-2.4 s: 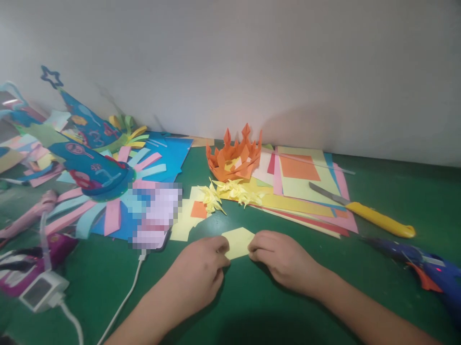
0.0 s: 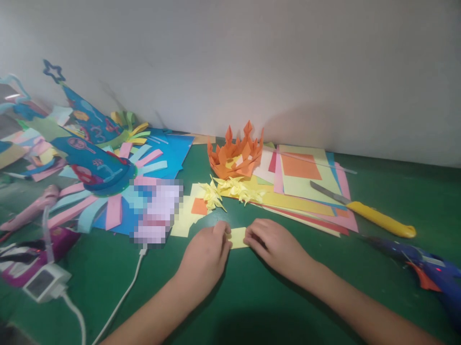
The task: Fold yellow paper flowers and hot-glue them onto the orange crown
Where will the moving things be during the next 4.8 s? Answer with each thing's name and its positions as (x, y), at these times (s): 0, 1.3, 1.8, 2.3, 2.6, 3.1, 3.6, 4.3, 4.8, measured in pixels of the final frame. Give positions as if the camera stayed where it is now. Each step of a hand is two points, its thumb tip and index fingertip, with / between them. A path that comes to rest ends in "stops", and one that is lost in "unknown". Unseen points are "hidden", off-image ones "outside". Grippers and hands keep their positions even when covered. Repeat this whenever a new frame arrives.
left hand: (225, 241)/(227, 239) (223, 242)/(225, 253) (223, 249)/(232, 256) (232, 253)/(238, 259) (234, 258)/(242, 254) (225, 262)/(232, 268) (212, 254)/(217, 265) (227, 241)/(231, 232) (226, 241)/(232, 235)
right hand: (246, 236)/(251, 245) (245, 238)/(251, 245) (246, 238)/(250, 243) (246, 236)/(249, 242) (244, 240)/(247, 240) (256, 237)/(255, 242) (259, 239)/(248, 250) (244, 237)/(239, 225) (240, 242)/(237, 229)

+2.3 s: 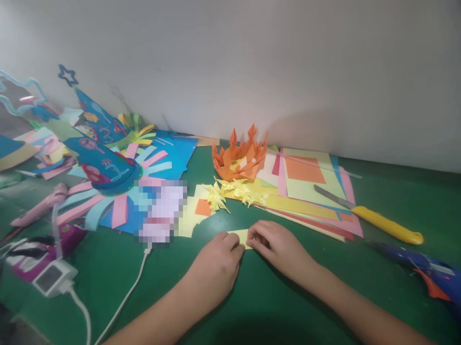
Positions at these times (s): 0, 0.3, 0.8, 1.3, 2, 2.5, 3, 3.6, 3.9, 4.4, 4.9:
small folded pale yellow paper: (242, 238) (242, 237) (241, 240) (237, 240) (239, 240) (240, 239) (241, 242) (241, 242) (242, 243) (244, 247) (242, 249)
left hand: (236, 254)/(242, 261) (237, 259)/(245, 255) (228, 262)/(235, 269) (216, 255)/(220, 265) (230, 242)/(234, 234) (230, 242)/(235, 236) (231, 248)/(238, 239) (239, 248)/(234, 237) (239, 248)/(236, 237) (242, 252)/(239, 247) (238, 248)/(233, 252)
right hand: (250, 238)/(252, 244) (248, 242)/(251, 242) (259, 239)/(258, 244) (262, 241)/(252, 252) (248, 239)/(242, 227) (244, 244)/(240, 230) (247, 245)/(244, 236) (246, 248)/(239, 233) (245, 248)/(239, 235) (248, 238)/(248, 243) (251, 247)/(248, 252)

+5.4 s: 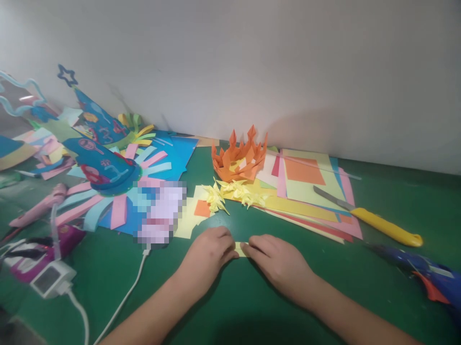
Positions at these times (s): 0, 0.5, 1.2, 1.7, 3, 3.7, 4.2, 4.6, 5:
small folded pale yellow paper: (240, 249) (238, 249) (238, 246) (236, 245) (246, 251) (243, 243) (241, 233) stops
left hand: (237, 248)/(232, 258) (233, 248)/(232, 258) (230, 248)/(225, 254) (227, 247)/(219, 256) (243, 258)/(239, 263) (240, 245)/(241, 248) (247, 229)/(236, 227) (245, 219)/(239, 229) (242, 223)/(235, 234)
right hand: (250, 256)/(242, 249) (252, 258)/(242, 250) (252, 265)/(232, 249) (254, 265)/(229, 245) (282, 235)/(269, 235) (250, 244)/(248, 244) (246, 225)/(243, 212) (249, 224)/(246, 210) (248, 229)/(247, 223)

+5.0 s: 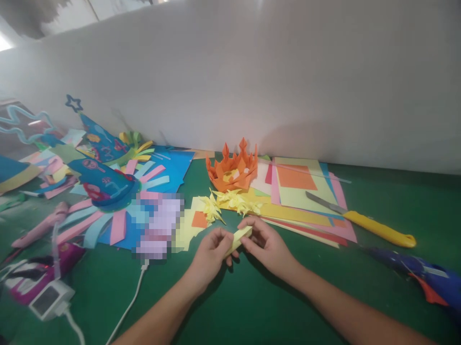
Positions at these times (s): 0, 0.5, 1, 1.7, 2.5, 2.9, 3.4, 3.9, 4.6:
left hand: (236, 231)/(231, 244) (239, 234)/(233, 244) (240, 234)/(235, 244) (245, 241)/(238, 246) (240, 234)/(234, 244) (238, 238)/(235, 246) (237, 237)/(235, 246) (237, 234)/(236, 243) (241, 242)/(236, 247)
right hand: (243, 237)/(242, 231) (241, 242)/(240, 240) (239, 241)/(241, 240) (241, 242)/(240, 241) (239, 242)/(243, 239) (241, 245)/(241, 241) (242, 247)/(242, 243) (242, 242)/(243, 240) (242, 241)/(242, 238)

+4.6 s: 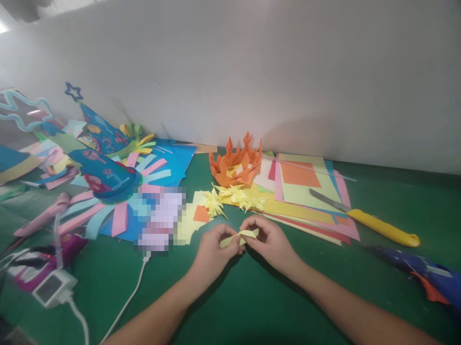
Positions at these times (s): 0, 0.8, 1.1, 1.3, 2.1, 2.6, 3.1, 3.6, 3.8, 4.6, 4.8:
small folded pale yellow paper: (240, 237) (241, 237) (242, 238) (238, 227) (238, 230) (236, 231) (233, 230) (232, 225) (230, 224) (227, 222) (226, 221)
left hand: (243, 237)/(238, 242) (240, 240)/(240, 242) (242, 240)/(240, 247) (238, 227)/(231, 234) (240, 227)/(234, 234) (240, 236)/(232, 231) (241, 235)/(237, 232) (238, 226)/(232, 224) (235, 224)/(226, 222) (228, 222)/(227, 217) (228, 222)/(226, 219)
right hand: (244, 236)/(244, 233) (243, 236)/(245, 235) (243, 237)/(246, 237) (241, 233)/(244, 224) (248, 235)/(246, 239) (247, 235)/(244, 240) (243, 234)/(239, 239) (248, 230)/(240, 225) (249, 234)/(243, 221) (240, 245)/(231, 221) (240, 246)/(229, 225)

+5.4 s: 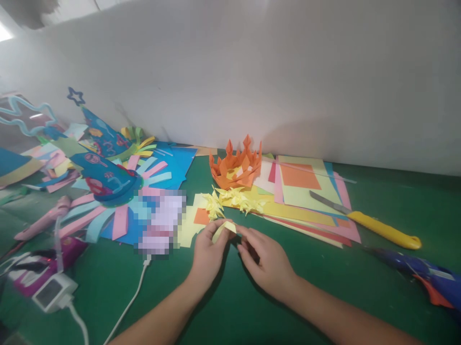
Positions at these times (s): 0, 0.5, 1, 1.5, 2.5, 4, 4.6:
small folded pale yellow paper: (226, 227) (229, 226) (230, 230) (228, 224) (227, 224) (232, 236) (237, 235)
left hand: (230, 226)/(232, 224) (231, 227)/(234, 221) (233, 227)/(236, 223) (229, 222)/(231, 219) (228, 223)/(230, 219) (238, 235)/(229, 229) (240, 234)/(234, 232)
right hand: (243, 245)/(232, 230) (242, 248)/(233, 230) (242, 250)/(232, 235) (247, 243)/(237, 227) (242, 249)/(227, 230) (241, 238)/(239, 239) (244, 236)/(244, 238)

